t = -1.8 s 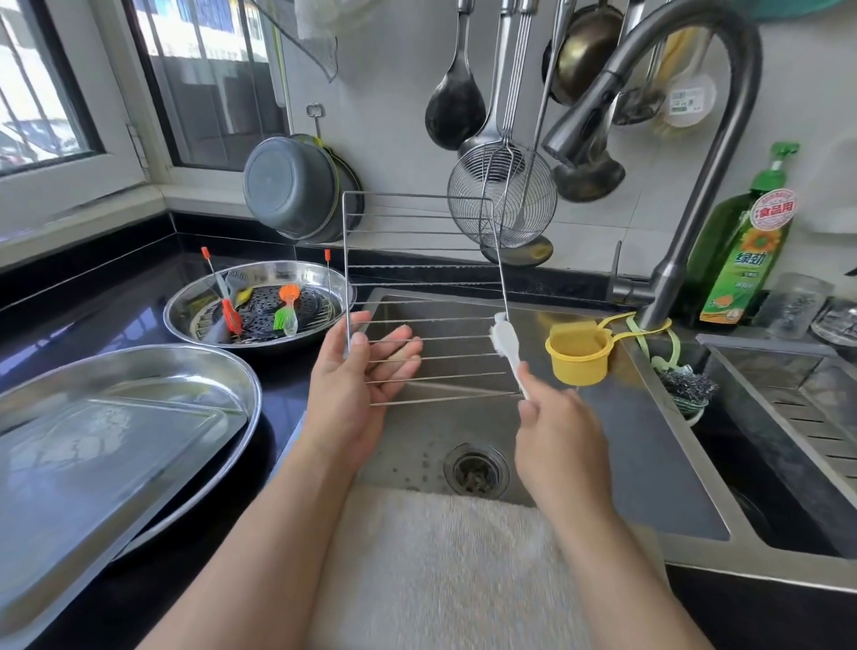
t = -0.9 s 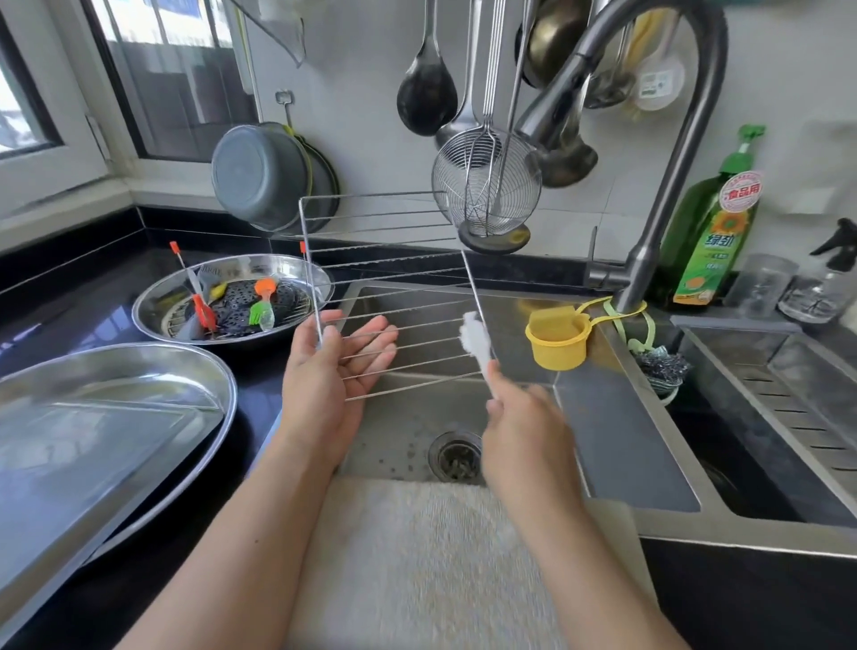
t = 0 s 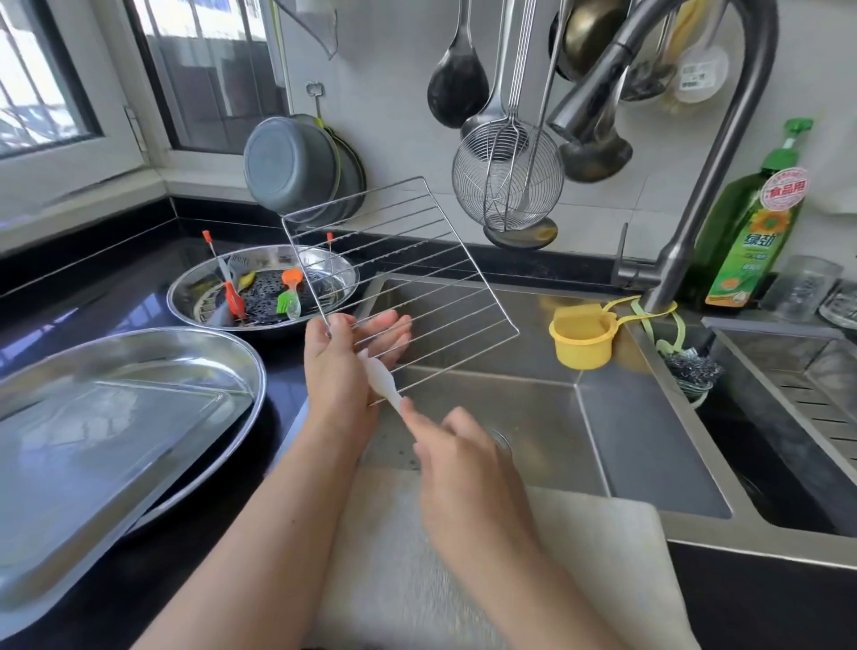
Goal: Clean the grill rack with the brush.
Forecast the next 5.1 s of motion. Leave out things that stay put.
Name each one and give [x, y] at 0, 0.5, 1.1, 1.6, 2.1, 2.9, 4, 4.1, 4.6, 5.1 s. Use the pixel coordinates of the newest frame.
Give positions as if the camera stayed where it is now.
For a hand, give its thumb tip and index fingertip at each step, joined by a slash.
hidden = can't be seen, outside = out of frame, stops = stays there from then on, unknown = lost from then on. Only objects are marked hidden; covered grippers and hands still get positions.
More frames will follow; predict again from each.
metal wire grill rack: [396, 279] [398, 280] [387, 270] [387, 276] [386, 274] [477, 327] [481, 337] [478, 338] [488, 365] [488, 373]
small white cleaning brush: [387, 387] [444, 365] [503, 332] [494, 353] [416, 389] [582, 342] [579, 258] [590, 247] [433, 264] [461, 276]
left hand: [337, 321]/[352, 324] [340, 312]/[357, 321] [332, 310]/[352, 319] [332, 311]/[351, 318] [329, 312]/[349, 315] [402, 327]/[430, 335] [406, 336]/[425, 332] [405, 336]/[423, 331] [422, 342]/[438, 338] [430, 355]/[445, 347]
right hand: [428, 445]/[405, 378] [476, 413]/[450, 361] [536, 367]/[522, 331] [527, 388]/[510, 353] [461, 435]/[436, 383] [626, 382]/[608, 343] [612, 286]/[592, 267] [617, 279]/[602, 264] [466, 287]/[443, 271] [509, 294]/[474, 273]

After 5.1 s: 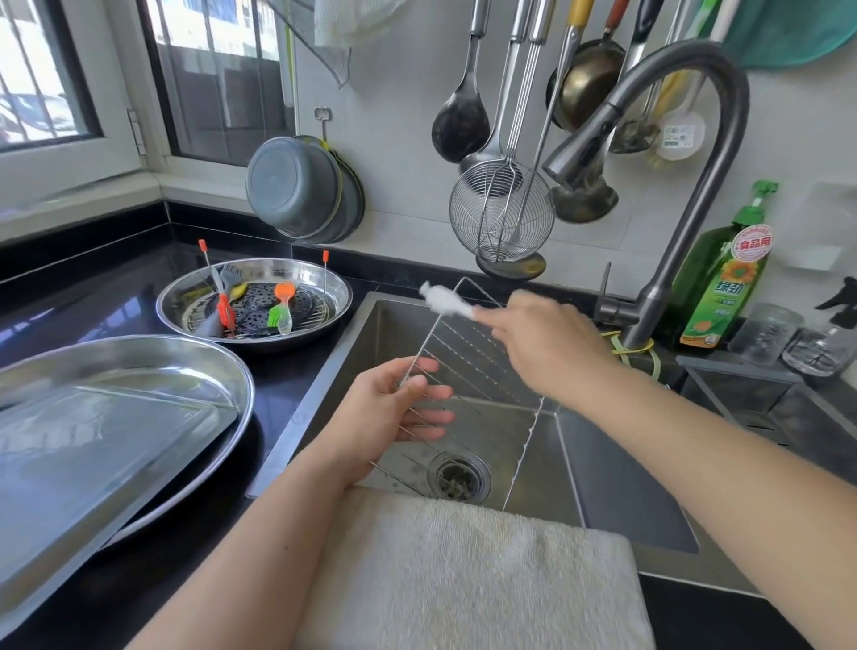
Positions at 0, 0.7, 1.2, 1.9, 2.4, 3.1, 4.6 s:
metal wire grill rack: [475, 399] [436, 428] [477, 436] [441, 414] [459, 423] [461, 433] [473, 404]
small white cleaning brush: [454, 304] [491, 363] [522, 386] [537, 379] [527, 368] [449, 367] [454, 427]
left hand: [420, 379]/[435, 371] [442, 398]/[455, 396] [468, 421]/[482, 407] [398, 406]/[415, 399] [423, 363]/[433, 369] [442, 374]/[457, 387] [405, 338]/[433, 350]
right hand: [499, 324]/[466, 302] [519, 393]/[499, 367] [545, 409]/[528, 387] [557, 404]/[541, 381] [545, 392]/[529, 367] [473, 405]/[455, 369] [494, 439]/[465, 415]

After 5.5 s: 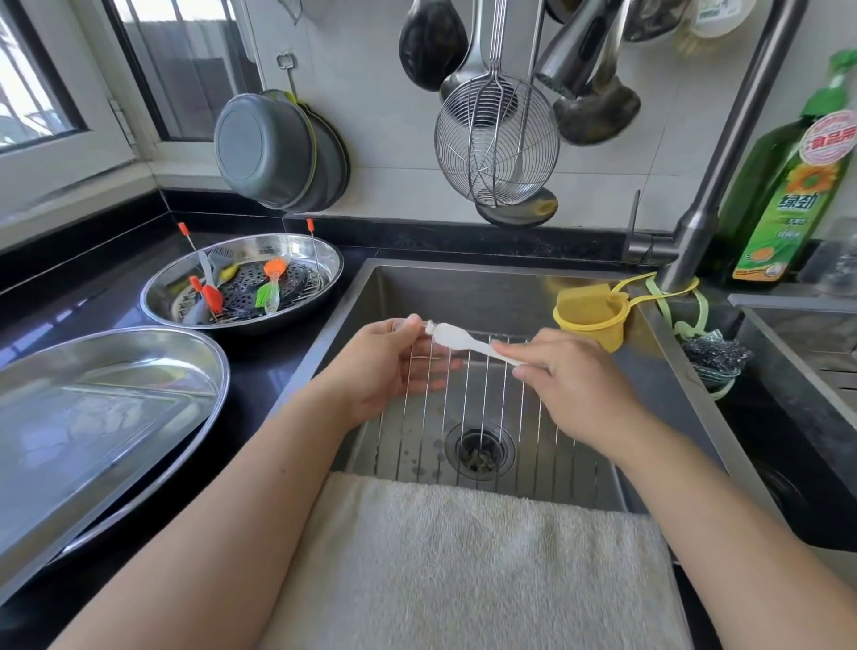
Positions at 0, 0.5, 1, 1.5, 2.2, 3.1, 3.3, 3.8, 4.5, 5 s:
metal wire grill rack: [485, 409] [462, 370] [460, 376] [472, 401] [463, 387] [456, 395] [449, 377] [458, 402] [447, 387] [448, 390]
small white cleaning brush: [471, 343] [475, 429] [486, 449] [501, 354] [496, 396] [517, 376] [519, 447] [548, 338] [534, 375] [552, 332]
left hand: [417, 319]/[439, 334] [368, 310]/[400, 322] [371, 306]/[400, 322] [393, 310]/[416, 331] [374, 305]/[399, 326] [374, 301]/[394, 326] [357, 296]/[381, 318] [380, 306]/[398, 329] [367, 301]/[384, 323] [369, 299]/[385, 322]
right hand: [515, 366]/[490, 337] [514, 429]/[485, 414] [524, 441]/[495, 429] [538, 374]/[514, 351] [540, 410]/[510, 393] [556, 391]/[529, 374] [563, 450]/[531, 435] [578, 362]/[558, 335] [577, 387]/[551, 372] [590, 354]/[571, 325]

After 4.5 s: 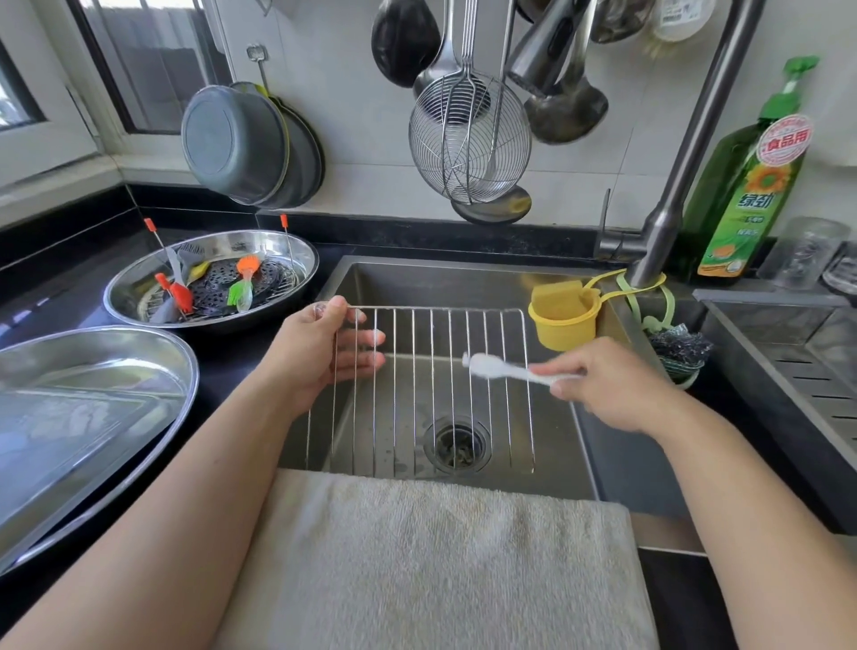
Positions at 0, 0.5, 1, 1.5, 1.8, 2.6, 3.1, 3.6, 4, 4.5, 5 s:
metal wire grill rack: [423, 383] [425, 387] [414, 395] [418, 389] [414, 345] [398, 334] [396, 324] [384, 310] [381, 303] [402, 322] [443, 340]
small white cleaning brush: [509, 370] [526, 328] [520, 385] [538, 346] [542, 439] [527, 341] [477, 366] [449, 385] [437, 404] [439, 396] [420, 371]
left hand: [341, 298]/[360, 320] [344, 296]/[360, 319] [345, 301]/[361, 324] [338, 300]/[355, 322] [297, 293]/[327, 306] [286, 305]/[330, 312] [282, 306]/[324, 310] [271, 313]/[312, 309] [268, 302]/[313, 300] [287, 297]/[325, 289] [335, 291]/[383, 294]
right hand: [550, 381]/[525, 366] [562, 348]/[544, 321] [564, 395]/[537, 380] [572, 366]/[555, 345] [588, 430]/[555, 416] [558, 363]/[543, 349] [512, 389]/[494, 377] [488, 404]/[466, 386] [476, 420]/[455, 403] [479, 411]/[459, 393] [453, 393]/[438, 366]

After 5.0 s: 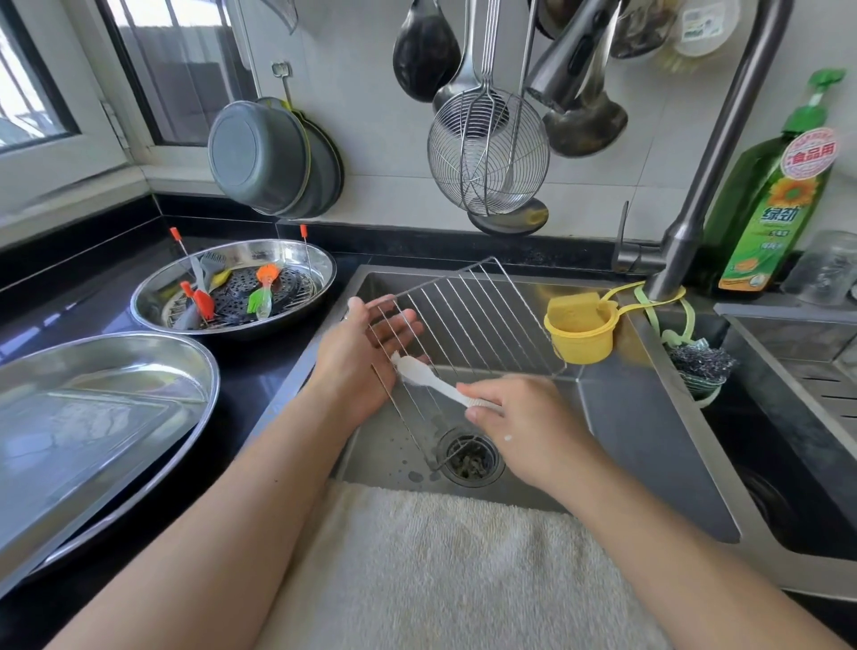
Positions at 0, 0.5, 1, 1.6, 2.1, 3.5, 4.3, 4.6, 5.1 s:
metal wire grill rack: [458, 351] [472, 389] [471, 380] [465, 378] [473, 384] [431, 347] [467, 385] [420, 339] [470, 396]
small white cleaning brush: [435, 382] [448, 345] [530, 312] [497, 327] [501, 317] [497, 370] [515, 331] [513, 368] [519, 335]
left hand: [353, 301]/[399, 304] [394, 304]/[436, 322] [383, 297]/[421, 320] [372, 300]/[414, 319] [379, 300]/[419, 322] [320, 303]/[362, 308] [375, 305]/[411, 325] [310, 304]/[352, 309] [388, 308]/[419, 330]
right hand: [468, 405]/[453, 377] [482, 373]/[472, 341] [554, 348]/[541, 333] [526, 358]/[509, 342] [528, 353]/[517, 331] [528, 392]/[518, 393] [542, 366]/[536, 378] [540, 393]/[527, 395] [545, 368]/[538, 376]

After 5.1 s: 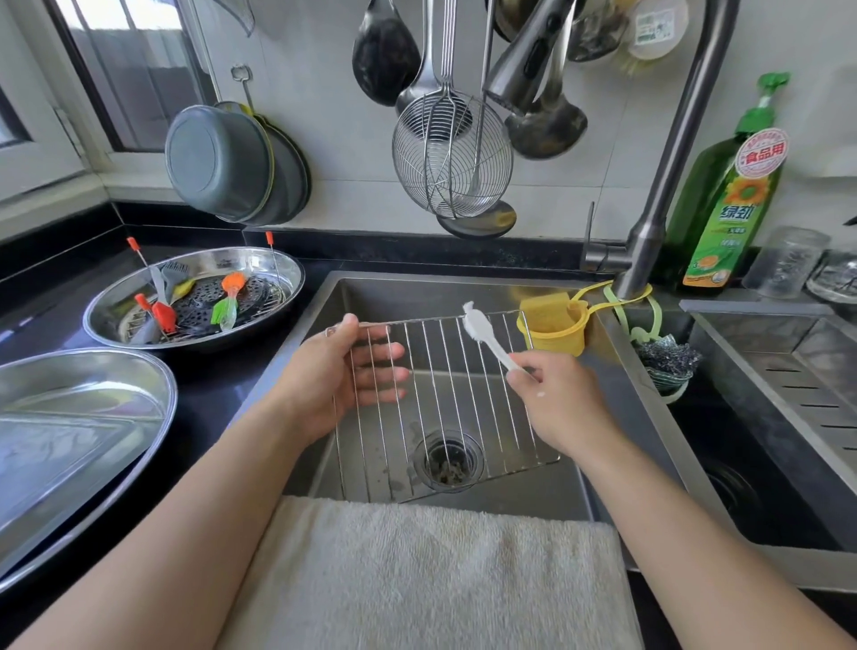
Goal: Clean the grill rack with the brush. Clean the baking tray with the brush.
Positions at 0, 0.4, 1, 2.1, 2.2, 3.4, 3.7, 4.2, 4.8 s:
metal wire grill rack: [439, 402] [403, 367] [430, 428] [431, 461] stops
small white cleaning brush: [489, 338] [492, 370] [499, 360] [472, 369] [432, 362] [50, 398] [60, 396] [378, 217] [468, 321]
rectangular metal baking tray: [43, 477] [43, 477] [43, 477] [43, 477] [43, 477] outside outside [221, 315] [447, 391]
left hand: [356, 315]/[388, 336] [299, 312]/[341, 322] [360, 342]/[384, 365] [404, 387]/[418, 386] [336, 407]/[354, 407] outside outside [107, 287]/[106, 287] [433, 344]/[429, 336]
right hand: [516, 370]/[509, 378] [518, 394]/[506, 397] [522, 384]/[510, 385] [500, 396]/[486, 401] [462, 391]/[447, 395] [128, 419]/[122, 430] [133, 417]/[129, 420] [418, 258]/[407, 268] [495, 341]/[501, 367]

